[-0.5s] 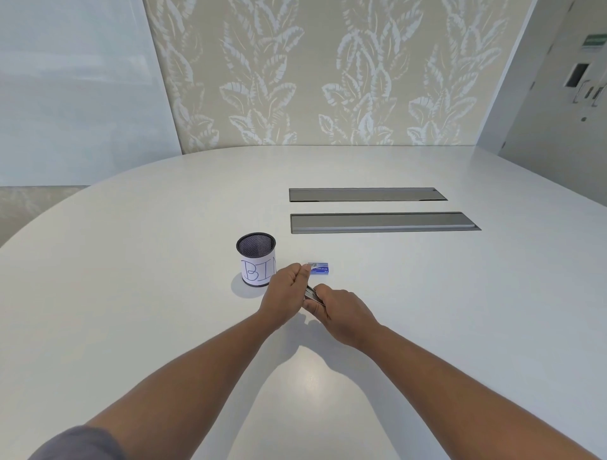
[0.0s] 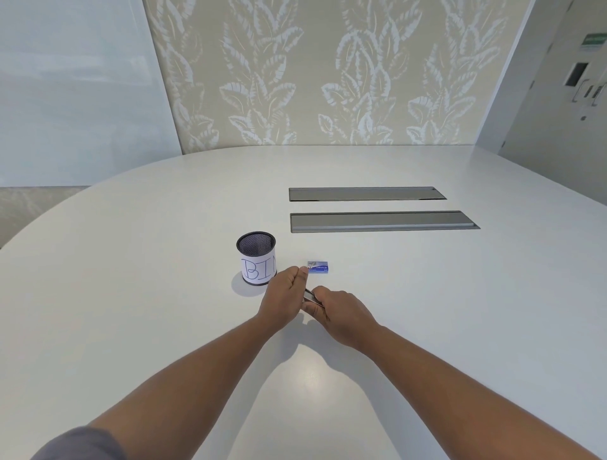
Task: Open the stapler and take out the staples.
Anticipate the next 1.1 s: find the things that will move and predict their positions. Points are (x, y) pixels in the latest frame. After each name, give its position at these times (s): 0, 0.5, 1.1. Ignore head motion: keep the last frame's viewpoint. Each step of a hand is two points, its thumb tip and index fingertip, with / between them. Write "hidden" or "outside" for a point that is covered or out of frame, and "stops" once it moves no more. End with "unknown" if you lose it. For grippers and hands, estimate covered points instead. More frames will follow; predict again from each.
left hand: (303, 267)/(295, 289) (311, 315)/(311, 286) (299, 313)/(301, 293)
right hand: (303, 301)/(322, 307) (313, 304)/(321, 297) (330, 308)/(331, 308)

